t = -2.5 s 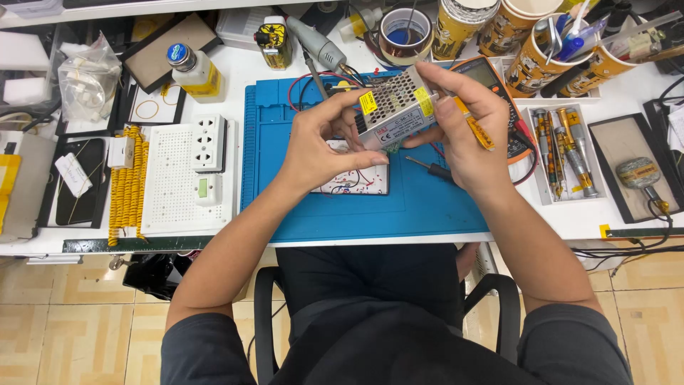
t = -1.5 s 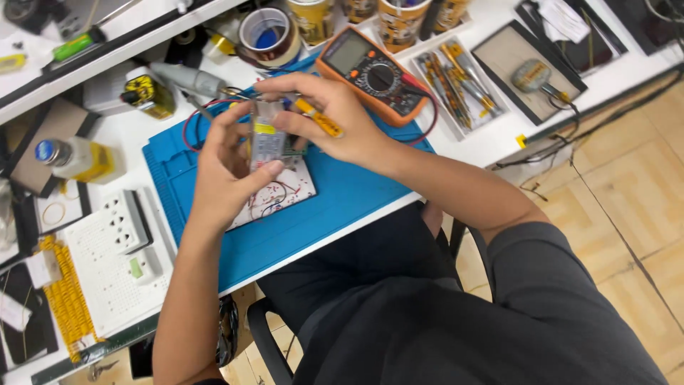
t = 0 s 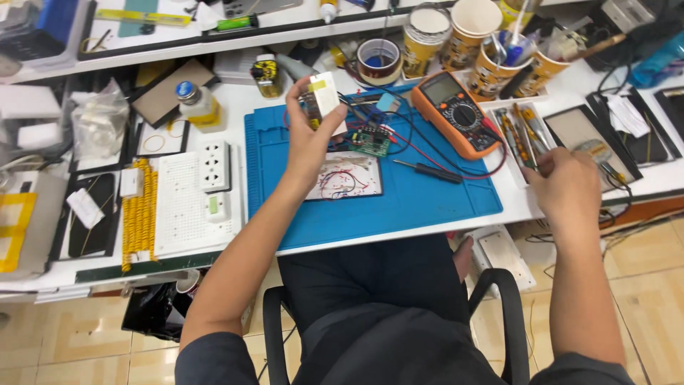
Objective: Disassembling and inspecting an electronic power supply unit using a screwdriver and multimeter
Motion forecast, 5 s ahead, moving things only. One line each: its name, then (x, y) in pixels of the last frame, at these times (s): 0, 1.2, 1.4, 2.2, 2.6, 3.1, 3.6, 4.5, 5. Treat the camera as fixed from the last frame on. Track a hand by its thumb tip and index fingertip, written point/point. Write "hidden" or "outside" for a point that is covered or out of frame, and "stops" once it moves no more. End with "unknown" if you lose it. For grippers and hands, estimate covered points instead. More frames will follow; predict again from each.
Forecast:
perforated metal power supply unit: (324, 104) (325, 105) (325, 104) (328, 107) (326, 107) (332, 110) (346, 126) (340, 130) (353, 138)
long orange-and-black screwdriver with green collar: hidden hidden hidden hidden (537, 143) (529, 121) (556, 62) (449, 112) (434, 78)
left hand: (342, 110)/(310, 81) (343, 111)/(314, 79) (343, 110)/(314, 78) (346, 112)/(317, 79) (344, 113)/(316, 79) (348, 114)/(323, 84) (361, 127)/(340, 100) (356, 128)/(339, 91) (366, 141)/(347, 92)
right hand: (524, 172)/(541, 165) (533, 168)/(542, 165) (541, 166)/(548, 166) (534, 165)/(547, 174) (553, 154)/(554, 153) (547, 101)/(548, 100) (593, 39)/(561, 62) (426, 92)/(405, 70) (394, 97)/(377, 101)

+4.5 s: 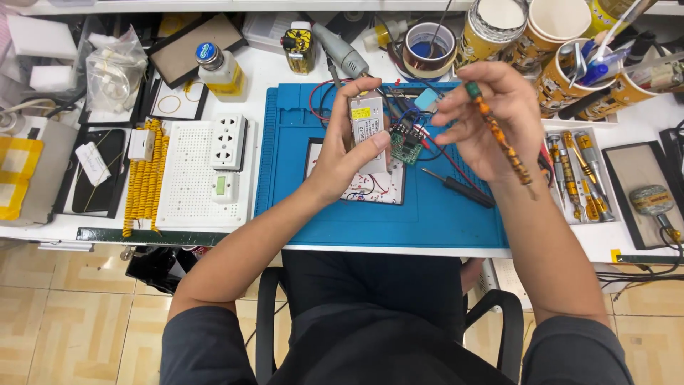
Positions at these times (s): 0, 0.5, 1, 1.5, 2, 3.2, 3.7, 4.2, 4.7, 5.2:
perforated metal power supply unit: (368, 133) (380, 143) stops
long orange-and-black screwdriver with green collar: (499, 135) (491, 93) (490, 94) (491, 98) (490, 100) (484, 92) (488, 102) (488, 103) (488, 105) (477, 105)
left hand: (387, 134)/(375, 86) (395, 151)/(384, 89) (400, 152)/(387, 90) (400, 157)/(393, 95) stops
right hand: (477, 105)/(459, 75) (438, 107)/(416, 106) (438, 105)/(429, 107) (433, 110)/(430, 109) (429, 110)/(427, 108) (425, 107)/(421, 105) (421, 109)/(421, 109) (426, 111)/(423, 110) (423, 114)/(423, 112) (418, 116)/(419, 112)

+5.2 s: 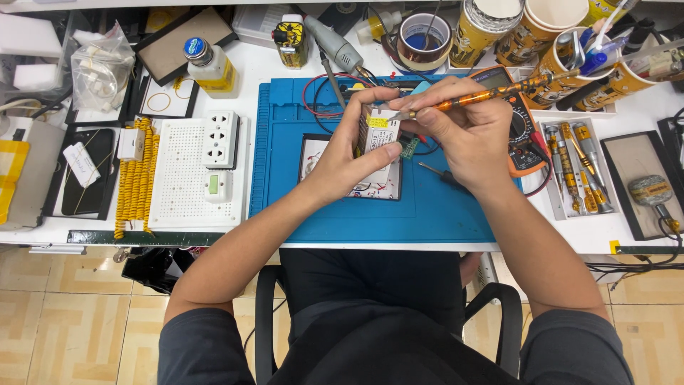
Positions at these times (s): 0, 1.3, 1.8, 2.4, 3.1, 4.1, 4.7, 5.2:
perforated metal power supply unit: (379, 135) (379, 134) (378, 133) (377, 133) (376, 133) (365, 119) (373, 119) (376, 120)
long orange-and-black screwdriver with green collar: (477, 96) (478, 95) (472, 104) (469, 105) (466, 106) (531, 81) (438, 125) (436, 127)
left hand: (398, 150)/(392, 92) (395, 151)/(391, 91) (395, 146)/(388, 92) (396, 147)/(387, 93) (395, 143)/(386, 90) (391, 128)/(367, 79) (407, 145)/(365, 73) (406, 147)/(371, 73)
right hand: (416, 109)/(416, 105) (420, 106)/(418, 103) (414, 110)/(416, 104) (412, 110)/(416, 104) (406, 111)/(412, 105) (489, 77)/(473, 98) (399, 112)/(409, 99) (398, 107)/(403, 103)

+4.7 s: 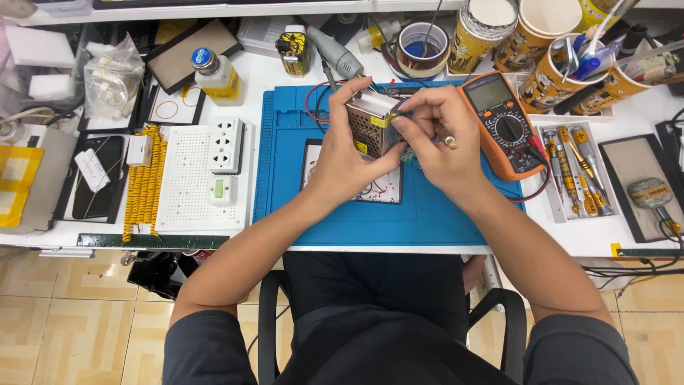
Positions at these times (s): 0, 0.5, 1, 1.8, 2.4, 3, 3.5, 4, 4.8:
perforated metal power supply unit: (373, 123) (376, 123) (378, 125) (379, 128) (380, 129) (381, 133) (383, 136) (385, 139) (382, 170)
long orange-and-black screwdriver with green collar: (436, 128) (434, 130) (427, 129) (425, 130) (432, 158) (424, 179) (454, 179) (489, 129) (435, 106)
left hand: (406, 148)/(365, 80) (405, 150)/(370, 80) (405, 151)/(372, 83) (404, 152)/(381, 90) (404, 156)/(383, 86) (402, 164)/(386, 93) (399, 163)/(389, 91) (404, 167)/(397, 102) (382, 115)/(388, 117)
right hand: (397, 117)/(407, 104) (397, 112)/(401, 108) (398, 110)/(400, 108) (398, 110)/(401, 111) (391, 128)/(410, 109) (391, 132)/(394, 129) (430, 121)/(435, 120) (435, 93)/(447, 98) (402, 102)/(396, 85)

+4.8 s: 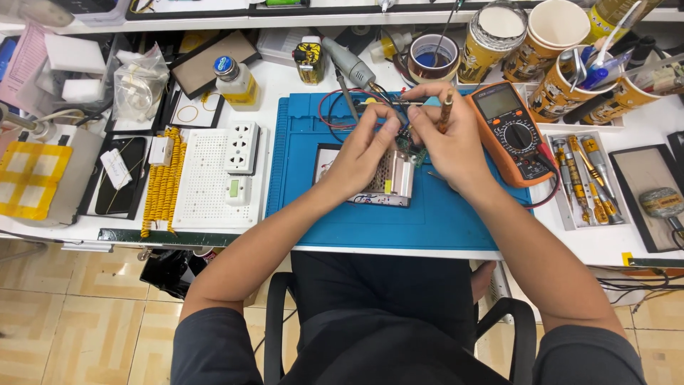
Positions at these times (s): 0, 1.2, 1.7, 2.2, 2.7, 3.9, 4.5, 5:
perforated metal power supply unit: (391, 173) (336, 124) (311, 109) (179, 317) (197, 293) (239, 315) (318, 68) (359, 98)
long orange-and-black screwdriver with green collar: (445, 112) (629, 159) hidden hidden hidden hidden hidden hidden
left hand: (392, 120)/(399, 123) (343, 83)/(348, 94) (311, 65)/(325, 81) (183, 266)/(183, 287) (208, 279)/(207, 275) (233, 330)/(263, 295) (310, 42)/(317, 45) (337, 75)/(366, 57)
right hand: (412, 108)/(406, 92) (622, 171)/(614, 162) (492, 150)/(487, 134) (409, 102)/(408, 99) (383, 104)/(381, 102) (368, 112)/(367, 107) (377, 90)/(369, 80) (426, 69)/(426, 71)

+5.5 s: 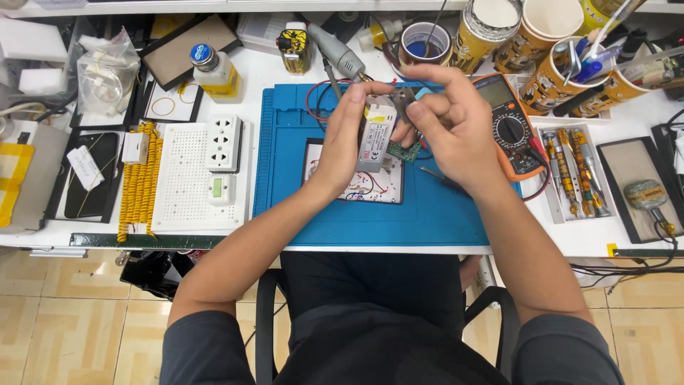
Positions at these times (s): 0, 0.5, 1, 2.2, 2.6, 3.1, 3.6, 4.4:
perforated metal power supply unit: (375, 135) (377, 135) (376, 135) (376, 135) (369, 115) stops
small flat metal pry tool: (403, 104) (399, 115) (393, 119) (392, 115) (393, 114) (398, 115) (401, 112) (402, 110)
left hand: (358, 90)/(389, 94) (358, 99)/(387, 94) (358, 97)/(384, 97) (353, 98)/(382, 96) (354, 103)/(361, 78) (366, 108)/(359, 75) (368, 113)/(360, 80) (369, 113)/(360, 81)
right hand: (410, 104)/(409, 71) (403, 116)/(394, 101) (398, 114)/(398, 105) (398, 112)/(398, 100) (396, 112)/(400, 100) (398, 113)/(407, 101) (404, 111)/(412, 100) (403, 110)/(411, 99)

